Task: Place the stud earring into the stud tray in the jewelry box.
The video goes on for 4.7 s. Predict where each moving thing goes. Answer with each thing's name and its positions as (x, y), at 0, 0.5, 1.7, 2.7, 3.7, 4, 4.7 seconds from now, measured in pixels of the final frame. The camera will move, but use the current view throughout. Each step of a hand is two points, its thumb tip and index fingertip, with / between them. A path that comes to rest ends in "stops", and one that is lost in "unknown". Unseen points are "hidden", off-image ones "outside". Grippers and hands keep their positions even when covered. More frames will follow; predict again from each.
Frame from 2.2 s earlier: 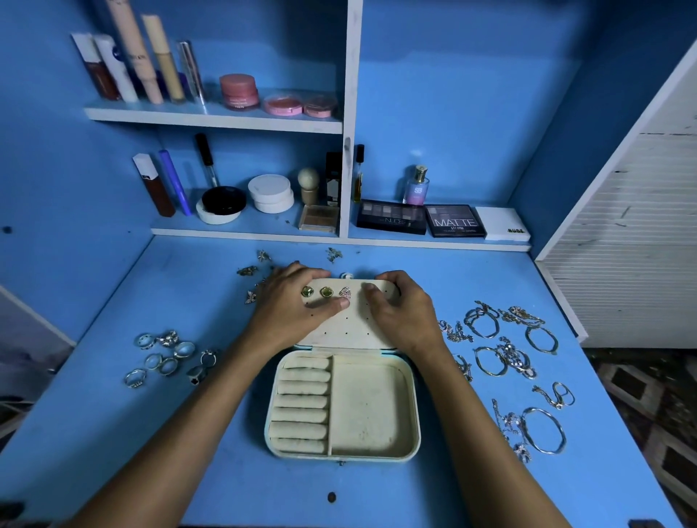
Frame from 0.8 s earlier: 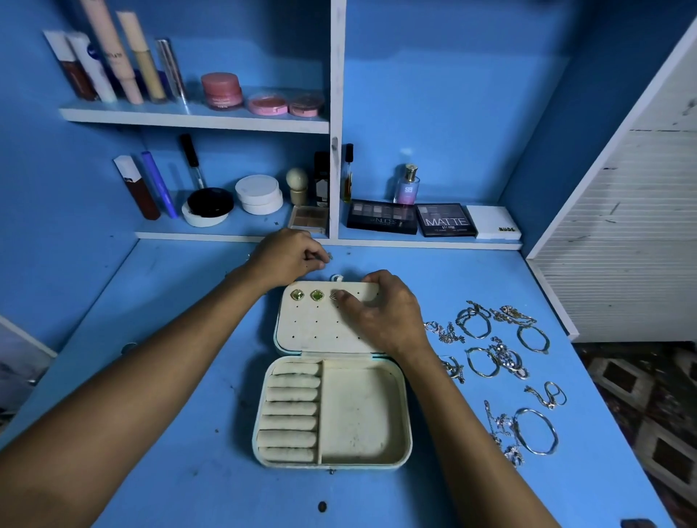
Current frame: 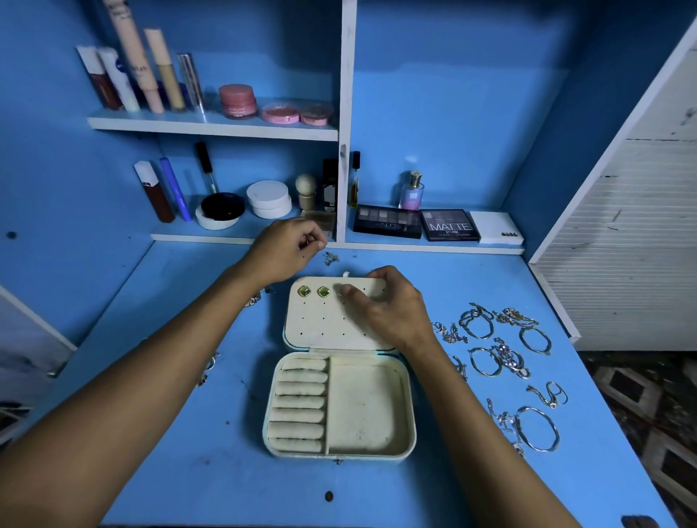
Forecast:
cream perforated stud tray flap: (339, 314) (337, 310) (334, 388) (336, 394) stops
tiny earring back: (322, 243) (310, 244) (338, 356) (342, 386) (345, 391) hidden hidden
left hand: (320, 245)/(322, 245) (309, 245)/(312, 247) (335, 356)/(339, 356) (343, 384)/(349, 386) (349, 390)/(351, 393) (343, 388)/(347, 392) (339, 390)/(343, 392)
right hand: (338, 284)/(365, 279) (342, 291)/(373, 275) (353, 391)/(357, 368) stops

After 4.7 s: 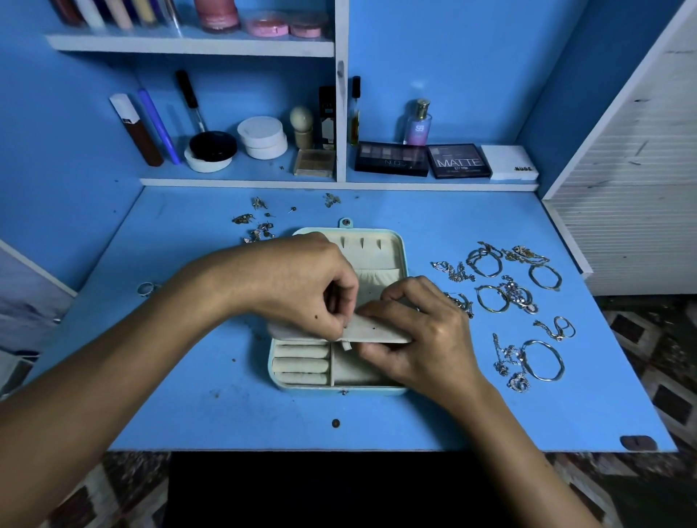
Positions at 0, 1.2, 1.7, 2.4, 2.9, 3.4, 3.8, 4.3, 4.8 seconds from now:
cream perforated stud tray flap: (343, 331) (345, 280) (347, 251) (346, 256) (349, 258) stops
left hand: (344, 324)/(348, 325) (315, 210)/(326, 229) (263, 209)/(287, 216) (288, 246)/(293, 230) (290, 263)/(297, 256) (287, 263)/(293, 256) stops
right hand: (356, 325)/(362, 304) (354, 278)/(377, 267) (362, 230)/(385, 211) (379, 231)/(376, 214) (380, 233)/(378, 219) (343, 206)/(338, 201) (273, 205)/(270, 204) (258, 232)/(246, 228) (256, 221)/(247, 219)

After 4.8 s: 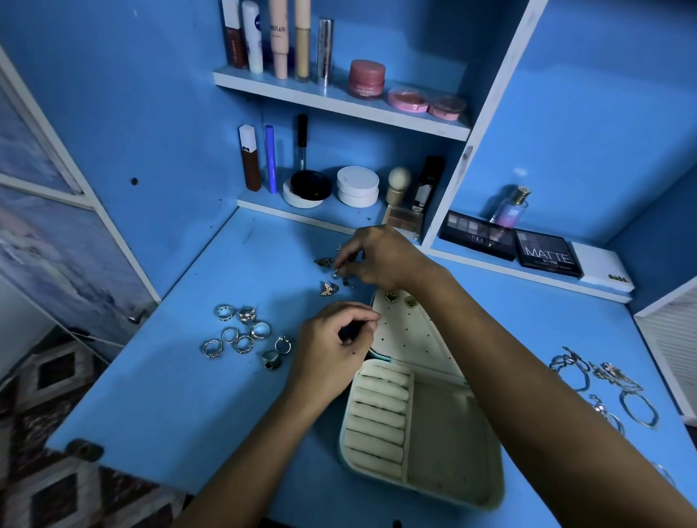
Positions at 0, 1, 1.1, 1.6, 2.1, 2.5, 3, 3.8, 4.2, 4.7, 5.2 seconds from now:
silver triangular stud earring: (337, 274) (443, 262) (459, 270) (490, 306) (480, 316) (466, 317) (461, 312) (461, 310) (459, 309) stops
right hand: (341, 270)/(333, 266) (450, 267)/(444, 268) (466, 275)/(460, 275) (494, 315)/(487, 312) (481, 325)/(484, 300) (467, 322)/(468, 314) (465, 313)/(460, 306) (464, 310)/(461, 305) (463, 304)/(471, 291) (468, 303)/(479, 285) (457, 303)/(466, 300)

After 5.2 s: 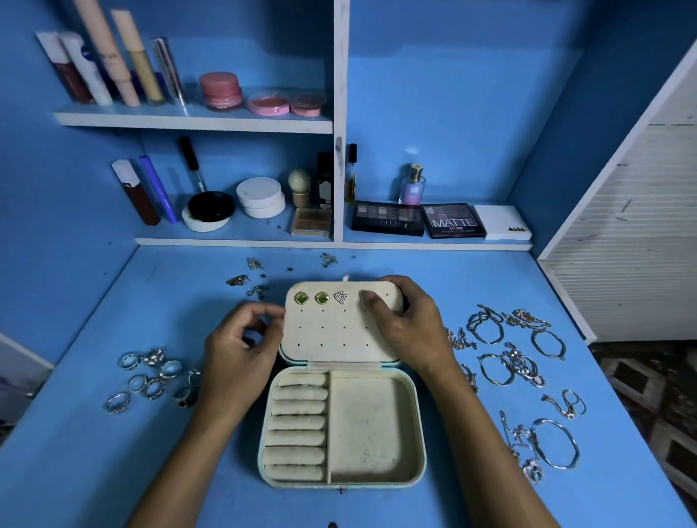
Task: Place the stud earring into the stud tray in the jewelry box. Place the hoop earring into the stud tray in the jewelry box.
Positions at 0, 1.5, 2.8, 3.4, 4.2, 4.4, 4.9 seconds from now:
cream perforated stud tray flap: (341, 321) (340, 322) (346, 364) (343, 397) (343, 406) stops
tiny earring back: hidden hidden (338, 283) (361, 369) (376, 401) (377, 403) (379, 408)
left hand: (279, 321)/(284, 315) (317, 255)/(316, 259) (335, 283)/(334, 289) (362, 372)/(362, 374) (376, 401)/(383, 403) (377, 400)/(384, 404) (383, 406)/(385, 409)
right hand: (365, 290)/(376, 284) (363, 291)/(374, 286) (383, 375)/(390, 358) (390, 402)/(390, 385) stops

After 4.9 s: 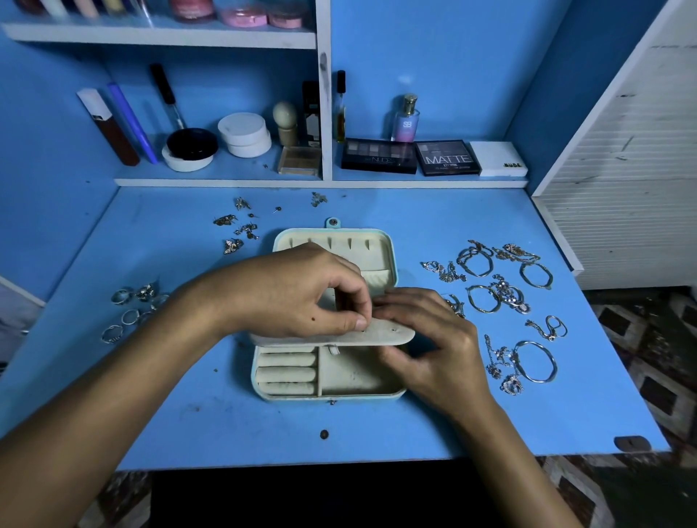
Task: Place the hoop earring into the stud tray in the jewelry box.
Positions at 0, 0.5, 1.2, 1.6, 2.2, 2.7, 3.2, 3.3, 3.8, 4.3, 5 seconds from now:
cream perforated stud tray flap: (332, 335) (332, 335) (330, 333) (330, 334) (336, 297) (337, 257) (338, 255) (338, 257) (340, 261) (345, 264) (345, 264)
left hand: (370, 323)/(372, 326) (370, 326)/(374, 328) (357, 332)/(364, 332) (358, 332)/(364, 334) (322, 223)/(324, 238) (253, 214)/(269, 220) (268, 250)/(273, 236) (269, 253)/(273, 242) (272, 257)/(274, 244) (272, 255)/(276, 245) (269, 251)/(276, 245)
right hand: (377, 327)/(375, 310) (377, 326)/(375, 309) (375, 328)/(373, 310) (374, 329)/(374, 312) (374, 301)/(386, 271) (382, 247)/(390, 222) (379, 240)/(386, 223) (378, 238)/(385, 225) (378, 238)/(381, 240) (333, 195)/(329, 186) (237, 205)/(232, 191)

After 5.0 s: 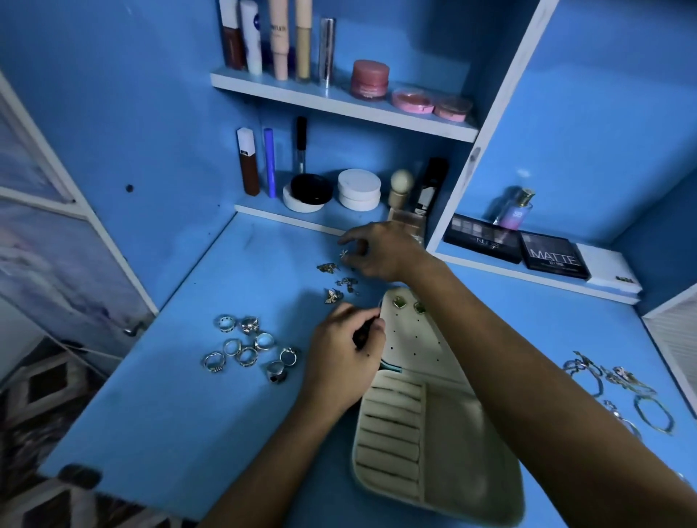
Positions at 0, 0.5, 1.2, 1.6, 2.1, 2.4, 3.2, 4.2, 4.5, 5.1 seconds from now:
silver star-shaped stud earring: (344, 253) (344, 252) (345, 234) (386, 239) (468, 280) (504, 305) (498, 325) (493, 317) (499, 315) (499, 313)
right hand: (343, 257)/(339, 241) (343, 261)/(337, 252) (342, 243)/(341, 233) (379, 251)/(383, 240) (457, 290)/(468, 278) (501, 309)/(502, 299) (501, 329)/(521, 318) (502, 318)/(535, 300) (509, 315)/(531, 301) (503, 314)/(501, 311)

